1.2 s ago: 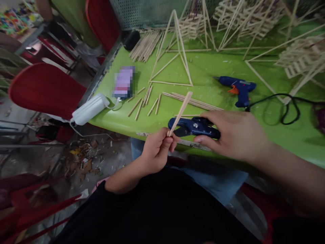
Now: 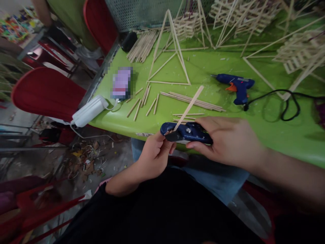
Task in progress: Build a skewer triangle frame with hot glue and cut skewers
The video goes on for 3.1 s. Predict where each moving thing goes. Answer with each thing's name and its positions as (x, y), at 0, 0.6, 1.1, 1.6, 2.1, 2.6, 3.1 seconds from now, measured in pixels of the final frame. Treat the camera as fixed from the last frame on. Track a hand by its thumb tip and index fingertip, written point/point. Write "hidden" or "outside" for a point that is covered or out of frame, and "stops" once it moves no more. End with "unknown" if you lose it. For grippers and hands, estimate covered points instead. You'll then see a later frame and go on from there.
dark blue pipe cutter: (186, 131) (185, 132) (178, 129) (178, 127) (198, 111) (271, 61) (238, 81)
wooden skewer: (186, 112) (185, 111) (160, 117) (147, 131) (159, 128) (211, 115) (205, 116)
left hand: (174, 136)/(175, 146) (174, 135)/(173, 146) (168, 132)/(172, 137) (167, 130)/(174, 135) (167, 131)/(172, 129) (184, 117)/(191, 110) (156, 101)/(154, 103)
right hand: (184, 143)/(193, 126) (183, 141)/(194, 128) (175, 133)/(188, 136) (174, 131)/(190, 135) (200, 116)/(207, 130) (315, 41)/(239, 96) (261, 79)/(228, 115)

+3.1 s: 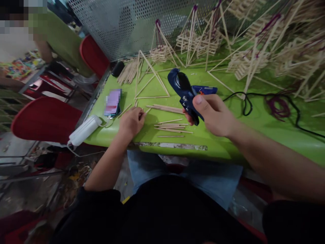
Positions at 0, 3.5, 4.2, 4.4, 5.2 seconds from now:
dark blue pipe cutter: (186, 95) (207, 78) (184, 102) (178, 122) (172, 134)
wooden skewer: hidden (81, 124) (129, 110) (151, 115) (169, 119)
left hand: (144, 114)/(143, 116) (113, 136)/(122, 138) (139, 126)/(147, 130) (151, 138)/(158, 138) (160, 140)/(159, 150)
right hand: (193, 94)/(191, 118) (217, 70)/(191, 90) (183, 113)/(181, 111) (174, 129)/(178, 114) (169, 140)/(178, 126)

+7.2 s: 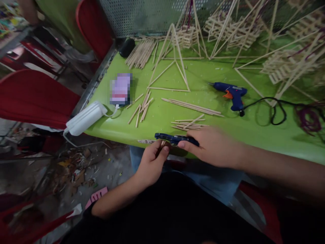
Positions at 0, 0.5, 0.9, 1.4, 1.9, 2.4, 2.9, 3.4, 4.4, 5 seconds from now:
dark blue pipe cutter: (176, 140) (262, 66) (255, 72) (240, 82) (254, 73) (256, 70) (277, 63) (284, 59) (253, 72) (178, 130)
left hand: (169, 145)/(170, 151) (184, 128)/(179, 123) (182, 113)/(179, 116) (149, 113)/(148, 112) (185, 113)/(187, 110) (189, 114)/(193, 104) (183, 107)/(185, 107) (183, 106)/(181, 109) (169, 123)/(167, 121) (129, 115)/(132, 114)
right hand: (177, 141)/(194, 146) (286, 61)/(238, 100) (289, 70)/(236, 104) (262, 78)/(229, 109) (277, 72)/(237, 108) (274, 69)/(239, 107) (309, 57)/(247, 105) outside/(251, 103) (284, 70)/(234, 106) (186, 139)/(190, 120)

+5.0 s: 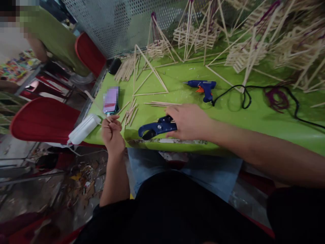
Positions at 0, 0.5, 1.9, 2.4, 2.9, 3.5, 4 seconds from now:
dark blue pipe cutter: (158, 127) (159, 129) (170, 107) (166, 115) (166, 119) (167, 121) (166, 123)
wooden skewer: (99, 108) (102, 109) (136, 107) (156, 109) (158, 108) (156, 103) (152, 109)
left hand: (112, 120)/(118, 119) (128, 119)/(130, 121) (144, 120)/(149, 124) (154, 122)/(157, 128) (153, 127)/(157, 134) (154, 129)/(159, 130) (156, 132)/(160, 133)
right hand: (166, 134)/(167, 117) (173, 126)/(169, 123) (177, 115)/(171, 101) (174, 120)/(168, 107) (174, 123)/(173, 118) (176, 125)/(177, 122) (171, 128)/(178, 127)

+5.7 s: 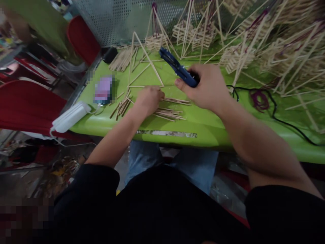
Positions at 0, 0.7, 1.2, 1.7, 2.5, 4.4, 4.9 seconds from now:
dark blue pipe cutter: (179, 68) (175, 80) (173, 87) (163, 107) (162, 110) (180, 69) (177, 72)
wooden skewer: hidden (139, 82) (130, 93) (149, 99) (152, 91) hidden hidden

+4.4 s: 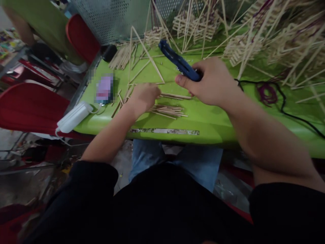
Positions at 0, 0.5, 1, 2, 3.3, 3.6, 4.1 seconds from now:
dark blue pipe cutter: (179, 62) (177, 66) (182, 59) (167, 98) (161, 110) (161, 111) (160, 114)
wooden skewer: (173, 96) (171, 96) (123, 94) (118, 90) (139, 93) (139, 94) (134, 103)
left hand: (158, 91)/(153, 95) (152, 93)/(157, 95) (135, 104)/(138, 104) (147, 107)/(147, 107) (149, 117)/(151, 119) (149, 118)/(151, 121) (151, 121)/(151, 121)
right hand: (174, 78)/(189, 88) (170, 82)/(190, 88) (174, 75)/(186, 85) (164, 106)/(171, 95) (161, 116)/(170, 112) (161, 117)/(169, 112) (158, 119)/(175, 118)

